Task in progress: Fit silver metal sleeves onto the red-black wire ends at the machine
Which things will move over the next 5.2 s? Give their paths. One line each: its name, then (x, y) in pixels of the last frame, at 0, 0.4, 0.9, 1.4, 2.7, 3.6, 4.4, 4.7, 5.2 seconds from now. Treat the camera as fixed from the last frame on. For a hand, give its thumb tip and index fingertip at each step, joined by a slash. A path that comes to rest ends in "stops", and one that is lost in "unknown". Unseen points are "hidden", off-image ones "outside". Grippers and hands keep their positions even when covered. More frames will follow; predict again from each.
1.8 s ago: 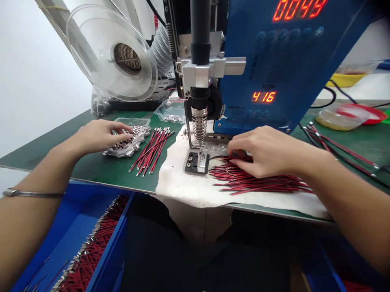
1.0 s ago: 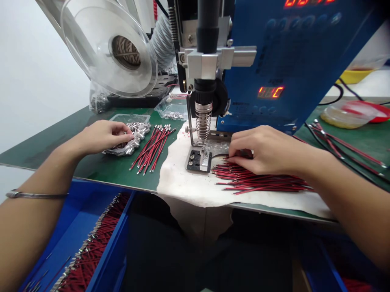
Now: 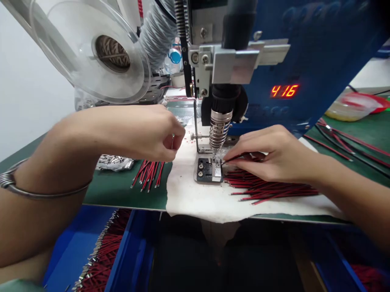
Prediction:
red-black wire: (239, 158) (244, 155) (243, 160) (236, 161) (228, 159) stops
silver metal sleeve: (152, 154) (167, 163) (187, 175) (184, 176) (210, 158) stops
left hand: (171, 149)/(165, 154) (178, 176)/(182, 181) (182, 176)/(183, 176) (179, 178)/(179, 179) (211, 162)/(201, 169) (213, 163)/(201, 170) (215, 163)/(206, 168) (215, 163)/(199, 169) (213, 158)/(198, 169)
right hand: (231, 162)/(226, 166) (228, 161)/(229, 164) (228, 162)/(228, 168) (227, 162)/(222, 169) (225, 158)/(228, 162) (226, 157)/(229, 164) (225, 160)/(226, 167) stops

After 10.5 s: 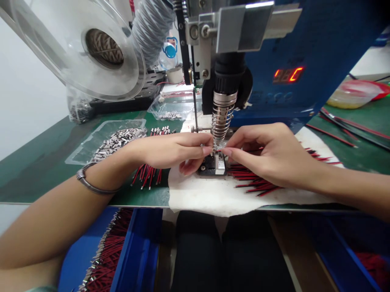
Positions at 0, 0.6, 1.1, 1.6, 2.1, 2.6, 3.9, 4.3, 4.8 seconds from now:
left hand: (213, 152)/(200, 160) (214, 152)/(200, 160) (214, 152)/(200, 161) (216, 152)/(199, 163) (216, 152)/(203, 162) (216, 152)/(200, 162) (214, 152)/(200, 161) (216, 152)/(199, 164) (216, 157)/(193, 172)
right hand: (219, 151)/(227, 159) (222, 150)/(227, 159) (219, 151)/(227, 159) (215, 152)/(226, 159) (215, 152)/(227, 159) (214, 153)/(227, 159) (220, 151)/(226, 158) (222, 152)/(227, 158) (228, 152)/(226, 157)

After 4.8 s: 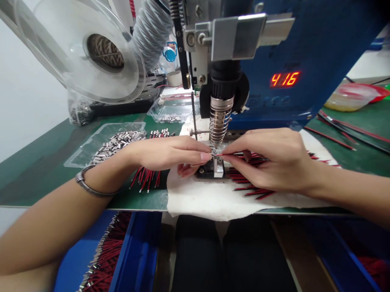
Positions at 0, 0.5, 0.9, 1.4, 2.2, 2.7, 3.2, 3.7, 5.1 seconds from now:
left hand: (214, 160)/(191, 175) (216, 161)/(191, 174) (216, 162)/(190, 174) (216, 163)/(189, 174) (214, 159)/(193, 172) (216, 160)/(192, 173) (213, 159)/(192, 173) (215, 161)/(193, 173) (212, 161)/(179, 164)

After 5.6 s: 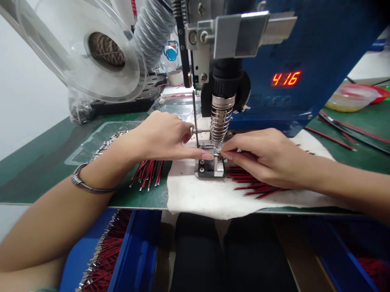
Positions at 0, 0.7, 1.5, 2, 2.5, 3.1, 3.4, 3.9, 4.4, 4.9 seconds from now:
left hand: (211, 157)/(177, 146) (213, 158)/(184, 144) (209, 149)/(188, 145) (210, 153)/(186, 145) (210, 153)/(185, 145) (210, 153)/(184, 145) (210, 153)/(186, 145) stops

